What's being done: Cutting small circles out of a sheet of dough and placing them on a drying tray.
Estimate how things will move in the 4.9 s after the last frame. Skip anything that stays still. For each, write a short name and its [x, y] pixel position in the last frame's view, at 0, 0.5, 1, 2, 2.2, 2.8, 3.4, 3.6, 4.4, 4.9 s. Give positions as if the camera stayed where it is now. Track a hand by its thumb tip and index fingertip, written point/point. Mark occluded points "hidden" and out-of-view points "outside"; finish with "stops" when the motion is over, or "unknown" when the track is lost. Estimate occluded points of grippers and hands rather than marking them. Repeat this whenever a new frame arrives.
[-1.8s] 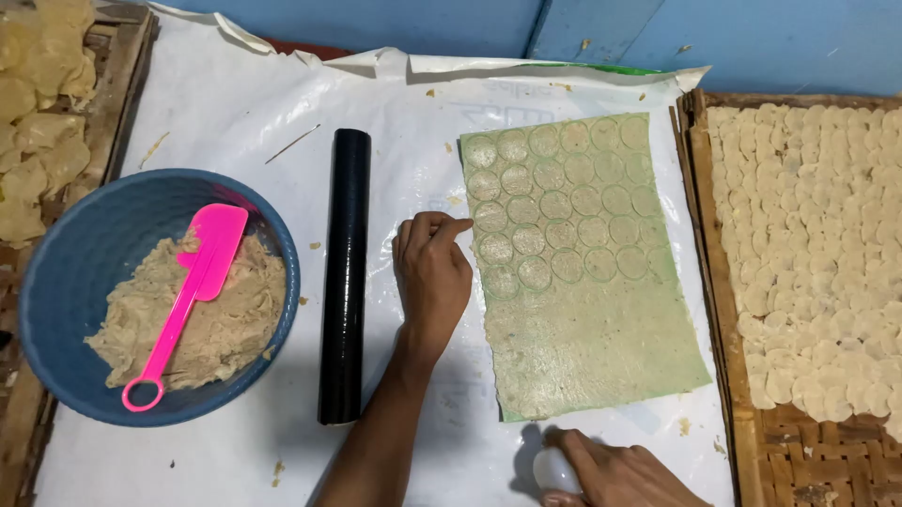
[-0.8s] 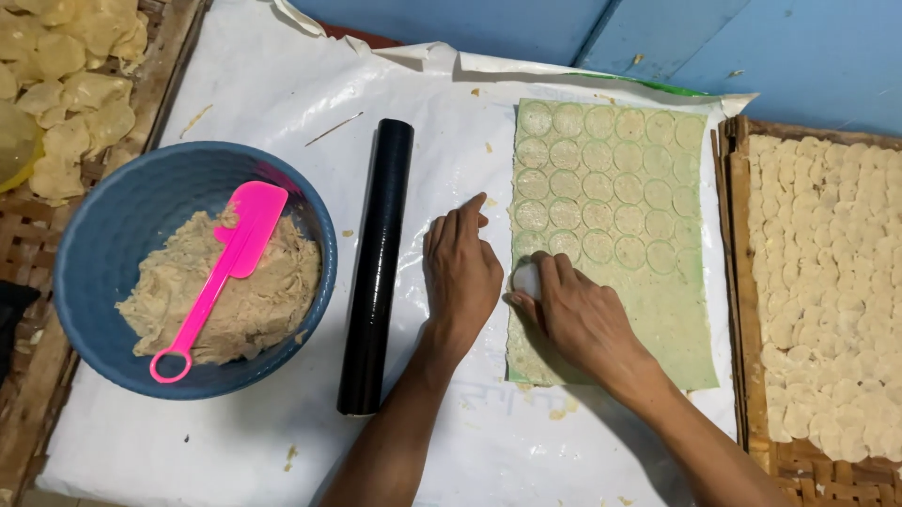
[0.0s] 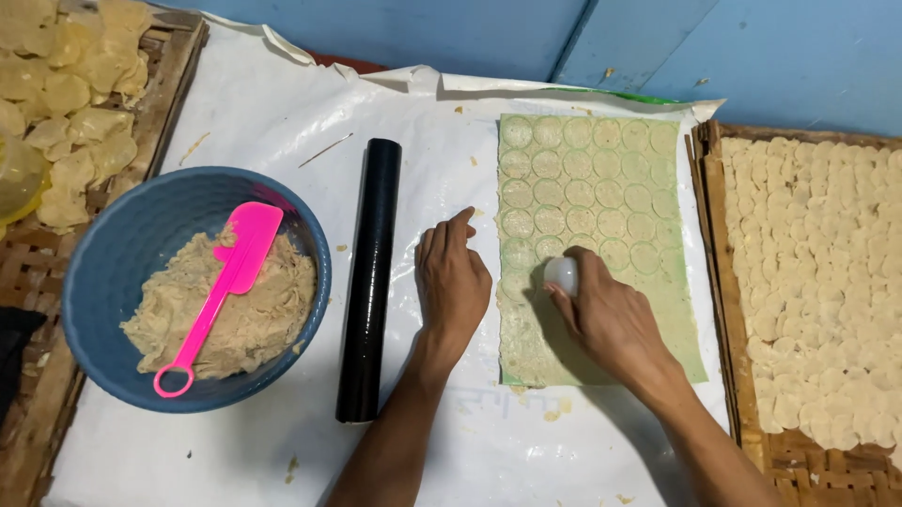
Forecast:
small translucent white cutter cup: [561, 275] [549, 282] [546, 275] [578, 275] [577, 274] [615, 277] [620, 276] [664, 279] [645, 277] [694, 289]
right hand: [556, 290]/[574, 263] [541, 293]/[555, 267] [536, 290]/[554, 268] [567, 289]/[586, 269] [568, 285]/[589, 271] [609, 290]/[623, 271] [607, 284]/[620, 279] [660, 294]/[675, 272] [639, 283]/[661, 282] [683, 296]/[711, 282]

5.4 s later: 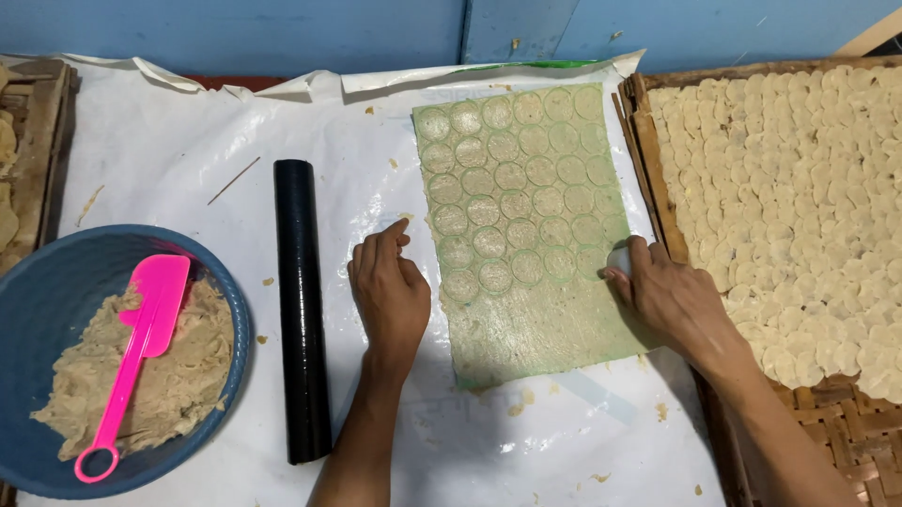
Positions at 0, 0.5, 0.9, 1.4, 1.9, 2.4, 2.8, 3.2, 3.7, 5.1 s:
small translucent white cutter cup: [622, 262] [585, 380] [554, 390] [472, 299] [459, 297] [498, 295] [468, 331] [460, 327] [505, 293] [541, 283]
green plastic sheet with rolled dough: [533, 231] [533, 231] [531, 225] [525, 214] stops
right hand: [608, 266]/[638, 262] [576, 390]/[585, 364] [544, 405]/[565, 369] [461, 317]/[478, 280] [457, 310]/[475, 279] [494, 312]/[507, 281] [462, 346]/[477, 309] [463, 342]/[478, 311] [499, 309]/[510, 272] [538, 297]/[547, 265]

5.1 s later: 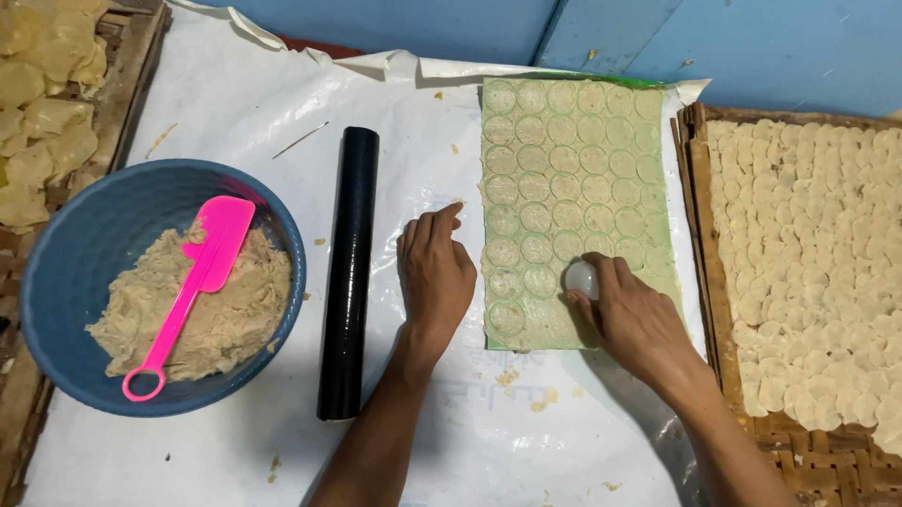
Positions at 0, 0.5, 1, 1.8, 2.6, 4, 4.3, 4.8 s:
small translucent white cutter cup: [582, 280] [567, 275] [600, 266] [600, 272] [648, 278] [667, 281] [665, 283] [557, 317]
right hand: [578, 293]/[589, 263] [559, 282]/[584, 265] [597, 280]/[609, 260] [593, 280]/[614, 270] [641, 293]/[654, 265] [657, 291]/[685, 280] [659, 292]/[682, 283] [557, 333]/[563, 300]

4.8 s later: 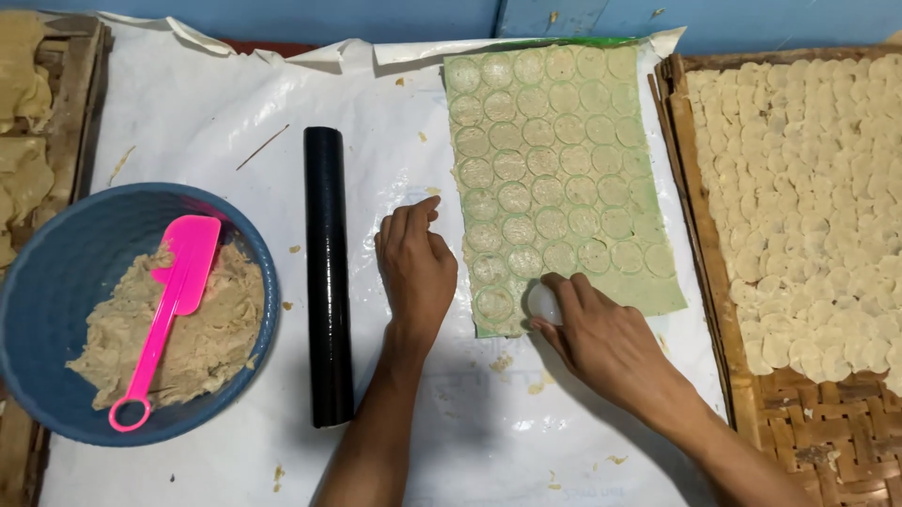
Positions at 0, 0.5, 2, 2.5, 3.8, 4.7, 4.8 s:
small translucent white cutter cup: [544, 301] [521, 300] [558, 298] [604, 299] [628, 298] [670, 294] [665, 296]
right hand: [544, 318]/[550, 284] [515, 312]/[537, 285] [553, 308]/[574, 286] [599, 313]/[613, 283] [619, 303]/[642, 284] [663, 308]/[683, 278] [660, 306]/[676, 283]

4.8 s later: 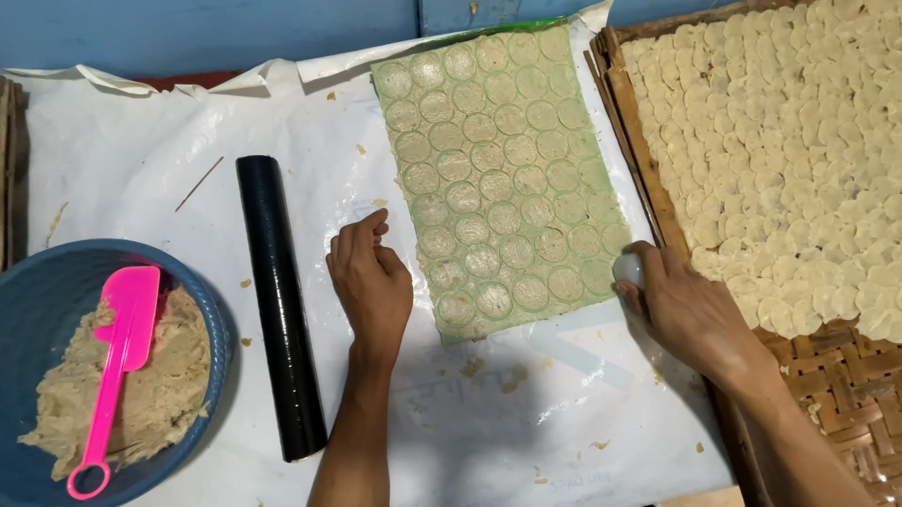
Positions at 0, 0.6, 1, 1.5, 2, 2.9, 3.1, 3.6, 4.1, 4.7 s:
small translucent white cutter cup: [629, 270] [641, 269] [673, 239] [669, 72] [666, 112] stops
small wad of dough trimmings: hidden hidden hidden hidden hidden hidden hidden [396, 156] [400, 158] [400, 190]
left hand: [376, 256]/[386, 215] [376, 243]/[383, 202] [378, 232]/[377, 197] [388, 228]/[390, 237] [334, 201]/[355, 215] [332, 217]/[346, 230] stops
right hand: [623, 282]/[637, 256] [627, 274]/[658, 257] [659, 249]/[693, 208] [660, 93]/[689, 42] [442, 143]/[440, 127] [413, 131]/[404, 123] [412, 139]/[408, 129] [408, 156]/[414, 152] [409, 159]/[413, 154] [420, 197]/[416, 190]

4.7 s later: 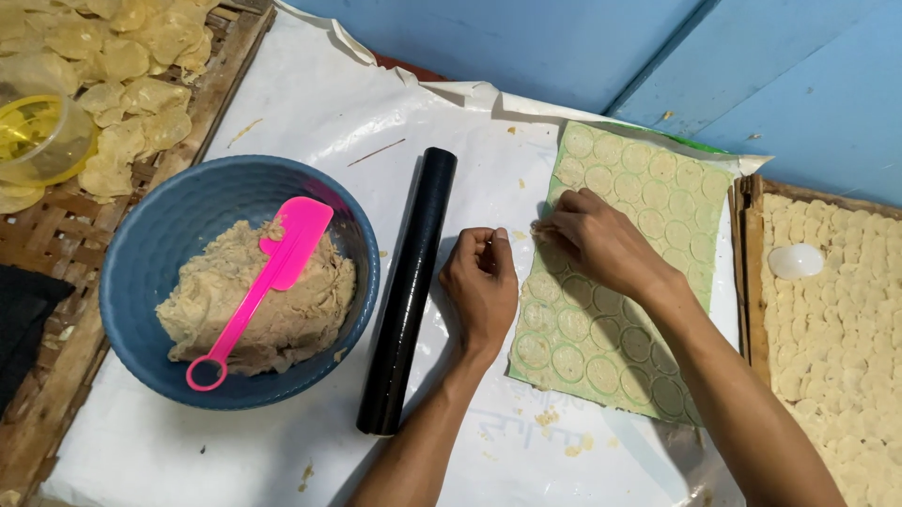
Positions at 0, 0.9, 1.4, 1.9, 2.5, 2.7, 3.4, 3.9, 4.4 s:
small wad of dough trimmings: [538, 228] [529, 261] [522, 281] [521, 296] [519, 316] [517, 322] [506, 350] [518, 377] [565, 401]
right hand: [554, 242]/[553, 234] [544, 266]/[544, 259] [535, 292]/[538, 281] [536, 294]/[539, 295] [530, 330]/[535, 316] [532, 327]/[535, 325] [527, 357]/[520, 351] [539, 385]/[541, 381] [577, 412]/[574, 391]

